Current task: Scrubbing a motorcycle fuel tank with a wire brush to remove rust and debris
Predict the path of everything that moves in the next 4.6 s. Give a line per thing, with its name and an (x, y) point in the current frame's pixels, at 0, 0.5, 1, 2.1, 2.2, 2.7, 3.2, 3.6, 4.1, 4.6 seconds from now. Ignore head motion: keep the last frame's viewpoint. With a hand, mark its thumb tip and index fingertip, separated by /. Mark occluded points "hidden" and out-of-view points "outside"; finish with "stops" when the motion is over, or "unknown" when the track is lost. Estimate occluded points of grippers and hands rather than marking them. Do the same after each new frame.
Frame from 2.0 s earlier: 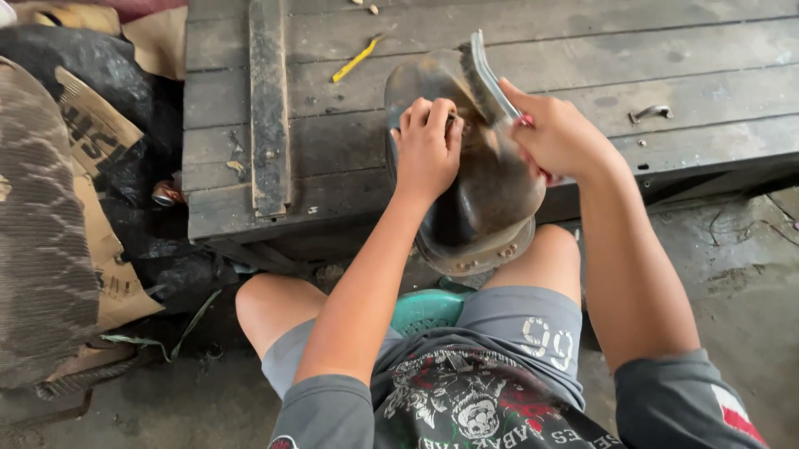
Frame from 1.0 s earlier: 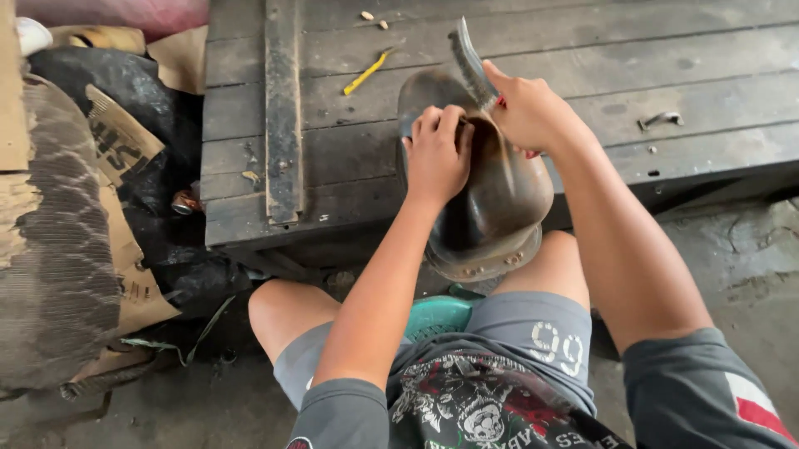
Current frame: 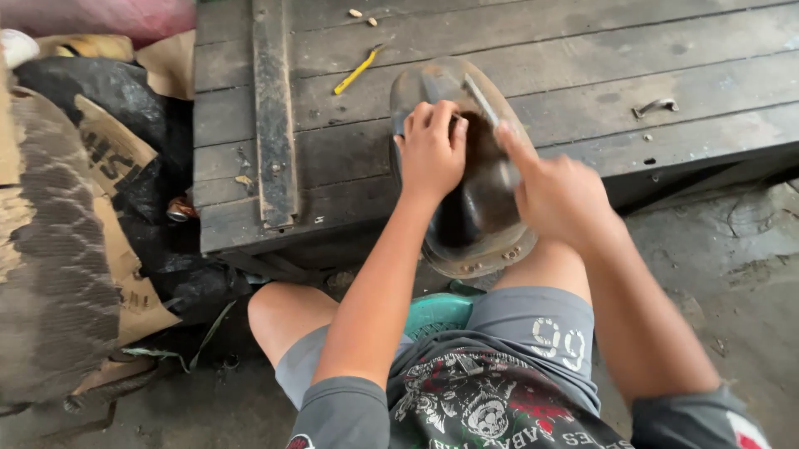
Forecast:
wire brush with red handle: (502, 133) (470, 90) (496, 135) (476, 96) (474, 101) (494, 125) (501, 145) (472, 97) (508, 149) (478, 102)
right hand: (524, 190)/(507, 129) (486, 133)/(470, 88) (516, 192)/(499, 137) (487, 127)/(466, 88) (487, 131)/(468, 89) (511, 158)/(492, 114) (510, 198)/(502, 142) (490, 130)/(469, 94) (528, 198)/(509, 143) (490, 132)/(471, 99)

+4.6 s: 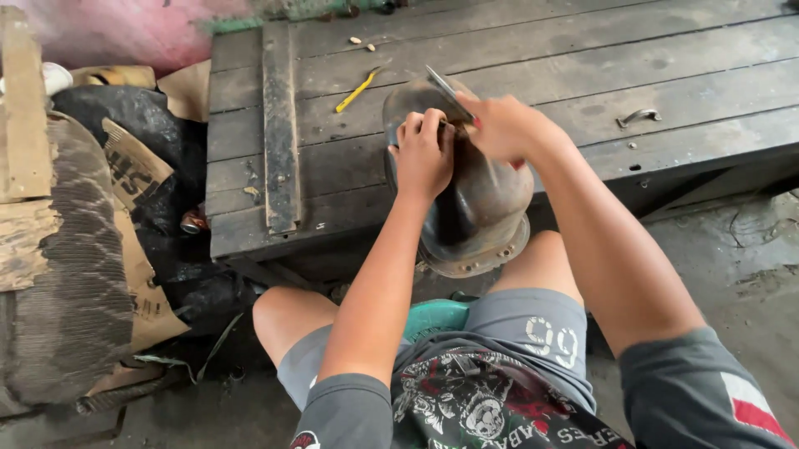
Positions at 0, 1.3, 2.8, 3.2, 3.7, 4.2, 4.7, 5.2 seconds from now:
wire brush with red handle: (464, 111) (496, 147) (487, 146) (463, 114) (471, 127) (456, 101) (477, 130) (454, 103)
right hand: (475, 137)/(458, 109) (514, 174)/(494, 134) (504, 186)/(486, 141) (470, 138)/(455, 113) (484, 153)/(464, 115) (461, 131)/(442, 99) (490, 159)/(471, 124) (465, 134)/(442, 104)

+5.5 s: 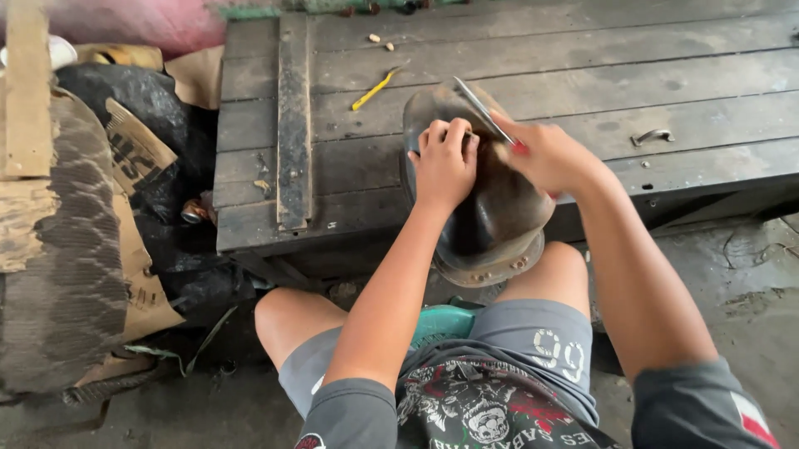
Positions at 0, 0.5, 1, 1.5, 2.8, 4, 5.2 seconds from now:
wire brush with red handle: (501, 131) (505, 128) (528, 167) (491, 113) (517, 173) (499, 116) (545, 169)
right hand: (504, 156)/(490, 125) (512, 162)/(488, 122) (542, 200)/(517, 158) (506, 136)/(484, 108) (533, 206)/(508, 166) (495, 135)/(491, 93) (558, 193)/(544, 151)

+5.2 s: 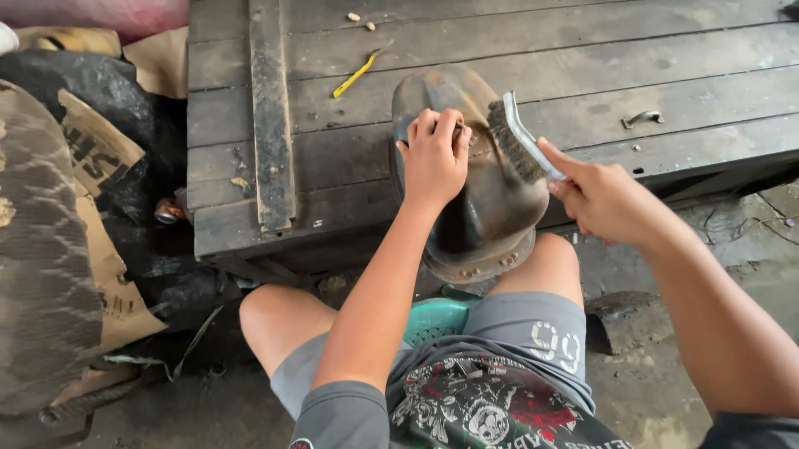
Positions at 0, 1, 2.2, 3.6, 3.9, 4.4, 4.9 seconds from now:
wire brush with red handle: (543, 161) (539, 154) (461, 66) (538, 168) (476, 69) (526, 152) (465, 60)
right hand: (557, 186)/(542, 140) (557, 180)/(536, 144) (469, 70)/(454, 40) (555, 206)/(541, 154) (488, 77)/(474, 47) (538, 190)/(531, 144) (478, 78)/(466, 40)

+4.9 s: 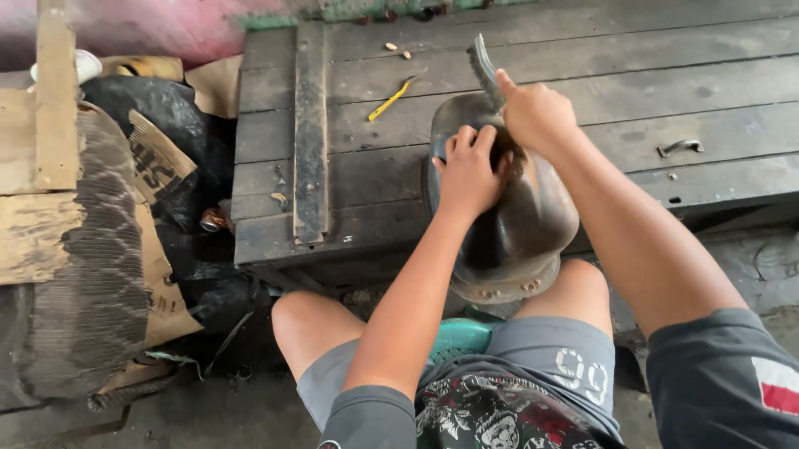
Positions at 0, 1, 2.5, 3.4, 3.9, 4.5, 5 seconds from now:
wire brush with red handle: (499, 90) (502, 109) (497, 114) (512, 142) (522, 179) (519, 191) (495, 152)
left hand: (510, 155)/(492, 147) (506, 155)/(492, 154) (501, 163)/(489, 154) (487, 175)/(479, 175) (478, 170)/(474, 166) stops
right hand: (511, 106)/(500, 71) (536, 139)/(503, 95) (511, 143)/(494, 103) (530, 181)/(512, 130) (543, 237)/(523, 174) (545, 253)/(526, 190) (520, 205)/(500, 147)

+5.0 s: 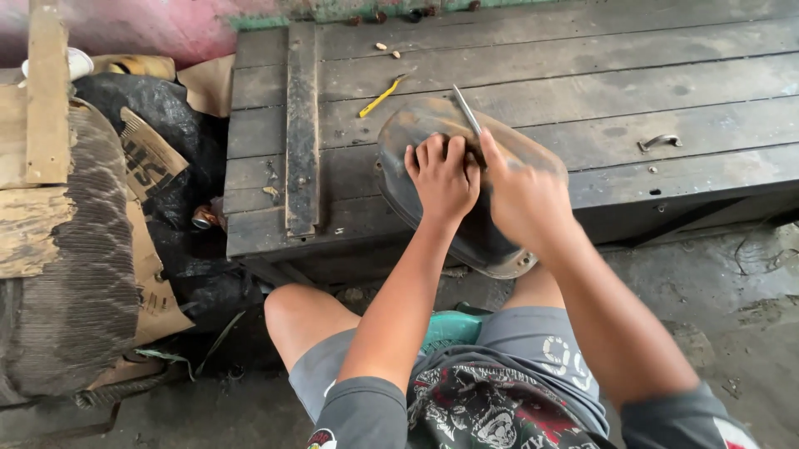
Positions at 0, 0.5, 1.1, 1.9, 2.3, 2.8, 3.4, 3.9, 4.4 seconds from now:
wire brush with red handle: (482, 138) (489, 132) (500, 169) (513, 178) (478, 128) (474, 122) (498, 159) (496, 152) (481, 131)
left hand: (468, 154)/(461, 152) (466, 154)/(462, 149) (466, 156)/(462, 153) (470, 158)/(466, 149) (472, 159)/(463, 151) (473, 161)/(463, 153) (466, 161)/(462, 155) (476, 168)/(467, 161) (472, 164)/(464, 156)
right hand: (506, 190)/(487, 133) (513, 181)/(494, 129) (524, 230)/(507, 170) (532, 230)/(517, 170) (499, 172)/(482, 119) (491, 163)/(472, 115) (522, 211)/(502, 156) (513, 203)/(498, 146) (500, 169)/(481, 119)

